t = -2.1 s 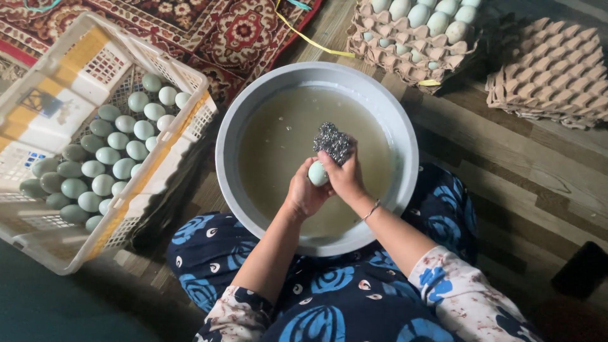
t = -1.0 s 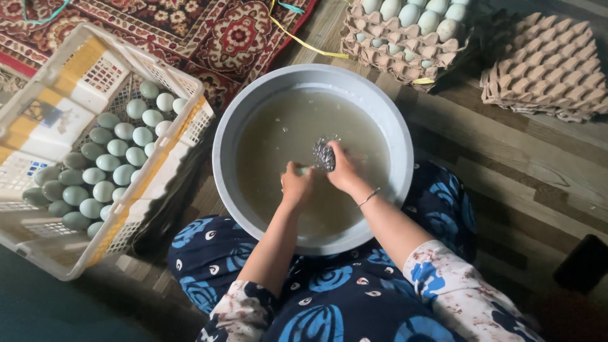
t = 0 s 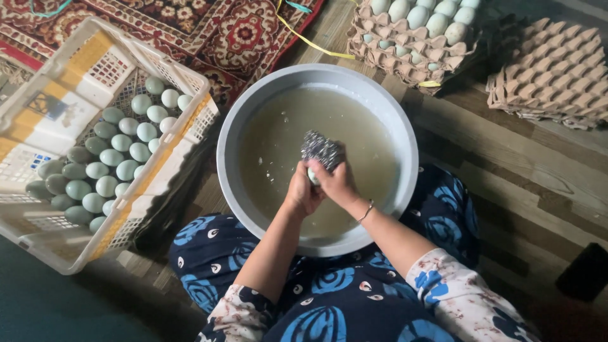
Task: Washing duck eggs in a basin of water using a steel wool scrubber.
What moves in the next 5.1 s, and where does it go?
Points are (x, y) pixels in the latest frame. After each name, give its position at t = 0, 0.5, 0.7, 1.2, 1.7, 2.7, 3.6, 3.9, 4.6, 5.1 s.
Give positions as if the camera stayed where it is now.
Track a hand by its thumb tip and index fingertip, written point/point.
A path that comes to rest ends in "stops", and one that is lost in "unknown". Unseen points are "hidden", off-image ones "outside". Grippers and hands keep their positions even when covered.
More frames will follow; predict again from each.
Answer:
steel wool scrubber: (322, 151) (326, 148) (327, 147) (338, 140) (331, 168) (324, 146) (317, 153) (330, 145) (319, 152) (330, 144)
left hand: (311, 162)/(318, 171) (313, 161)/(318, 168) (313, 160)/(319, 168) (315, 160)/(315, 167) (326, 180)/(306, 166) (313, 158)/(322, 166) (308, 157)/(324, 160) (315, 166)/(313, 166) (309, 158)/(320, 156) (308, 160)/(321, 162)
right hand: (314, 159)/(327, 147) (311, 147)/(317, 154) (316, 150)/(320, 151) (323, 148)/(353, 134) (332, 175)/(334, 154) (316, 153)/(329, 144) (309, 164)/(322, 146) (318, 152)/(342, 134) (309, 161)/(328, 142) (318, 151)/(336, 140)

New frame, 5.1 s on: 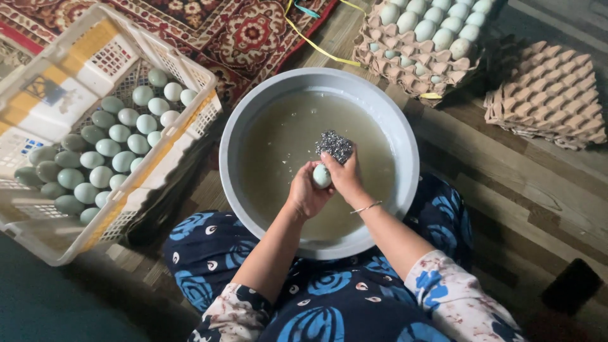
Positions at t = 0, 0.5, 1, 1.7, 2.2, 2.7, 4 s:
steel wool scrubber: (334, 147) (317, 162) (340, 146) (320, 162) (323, 156) (331, 148) (335, 166)
left hand: (311, 162)/(324, 165) (294, 155)/(325, 160) (324, 167)/(327, 171) (294, 152)/(313, 151) (291, 149)/(322, 161) (289, 154)/(323, 161) (329, 195)/(322, 175)
right hand: (323, 154)/(340, 144) (308, 174)/(326, 147) (326, 153)/(355, 140) (309, 174)/(327, 150) (318, 165)/(335, 145) (322, 158)/(337, 142) (342, 176)/(339, 158)

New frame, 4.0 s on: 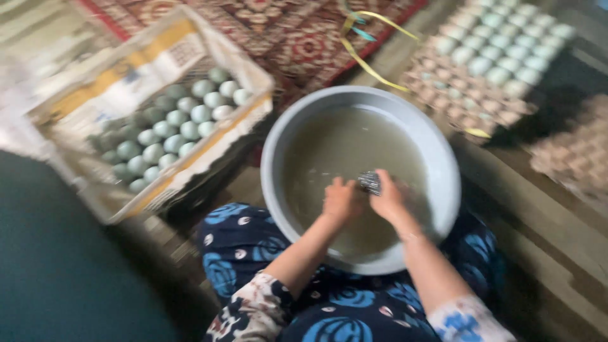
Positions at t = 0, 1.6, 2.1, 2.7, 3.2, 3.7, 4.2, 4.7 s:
steel wool scrubber: (370, 182) hidden hidden (393, 174) (384, 141) (401, 147) (387, 147) (388, 143)
pale blue-green duck egg: hidden (141, 91) (149, 102) (132, 104) stops
left hand: (359, 210)/(354, 189) (151, 100)/(137, 82) (149, 102)/(142, 93) (181, 67)/(181, 58) (413, 238)/(419, 218) (459, 263)/(433, 228) (427, 244)/(432, 244) (426, 244)/(433, 244)

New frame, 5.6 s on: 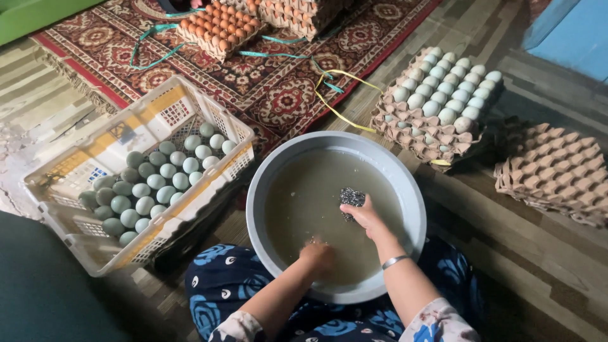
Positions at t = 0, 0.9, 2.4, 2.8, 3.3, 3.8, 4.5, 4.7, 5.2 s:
steel wool scrubber: (351, 201) (350, 207) (340, 195) (344, 191) (331, 206) (345, 192) (342, 193) (329, 206) (343, 192)
left hand: (330, 261)/(328, 256) (334, 259)/(326, 250) (327, 201)/(338, 210) (331, 204)/(337, 211) (319, 204)/(326, 211) (329, 204)/(335, 212) (325, 206)/(334, 208) (326, 202)/(334, 207) (330, 205)/(335, 211)
right hand: (335, 207)/(365, 194) (344, 222)/(353, 195) (332, 200)/(341, 191) (334, 192)/(340, 192) (321, 217)/(336, 196) (329, 192)/(342, 190) (334, 196)/(342, 192) (317, 218)/(335, 194) (334, 193)/(341, 191)

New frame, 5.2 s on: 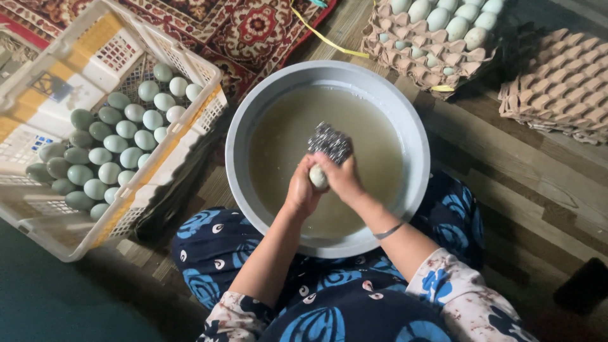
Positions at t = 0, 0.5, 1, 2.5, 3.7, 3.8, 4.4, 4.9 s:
steel wool scrubber: (330, 143) (328, 149) (324, 149) (331, 142) (312, 160) (328, 146) (314, 157) (330, 143)
left hand: (315, 159)/(322, 165) (311, 161)/(315, 167) (310, 159)/(317, 165) (313, 162)/(319, 165) (303, 162)/(313, 161) (312, 163)/(320, 165) (304, 160)/(312, 160) (315, 165)/(319, 167)
right hand: (318, 146)/(327, 141) (312, 156)/(324, 142) (312, 157)/(323, 148) (317, 149)/(323, 141) (302, 175)/(320, 142) (317, 154)/(332, 138) (302, 172)/(319, 141) (314, 144)/(319, 144)

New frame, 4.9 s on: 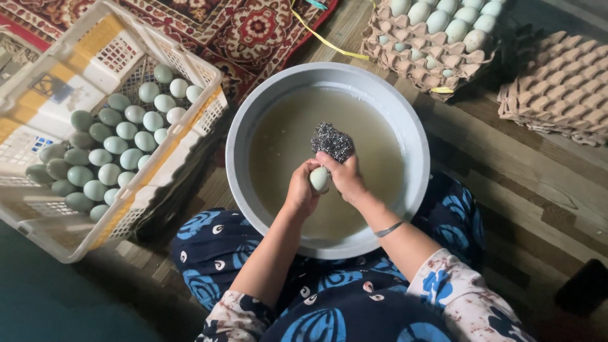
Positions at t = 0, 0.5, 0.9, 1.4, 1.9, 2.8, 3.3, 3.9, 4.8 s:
steel wool scrubber: (332, 143) (315, 158) (341, 136) (336, 155) (313, 159) (330, 143) (321, 153) (333, 143) (318, 156)
left hand: (316, 165)/(320, 167) (306, 160)/(313, 162) (307, 156)/(316, 163) (319, 175)/(306, 168) (309, 152)/(321, 155) (312, 156)/(328, 159) (314, 156)/(324, 161) (312, 159)/(325, 165) (304, 160)/(317, 164)
right hand: (315, 144)/(321, 144) (303, 174)/(322, 143) (326, 146)/(350, 129) (332, 171)/(336, 148) (302, 175)/(319, 145) (323, 145)/(338, 140) (309, 165)/(332, 142) (321, 150)/(340, 137) (307, 166)/(330, 142)

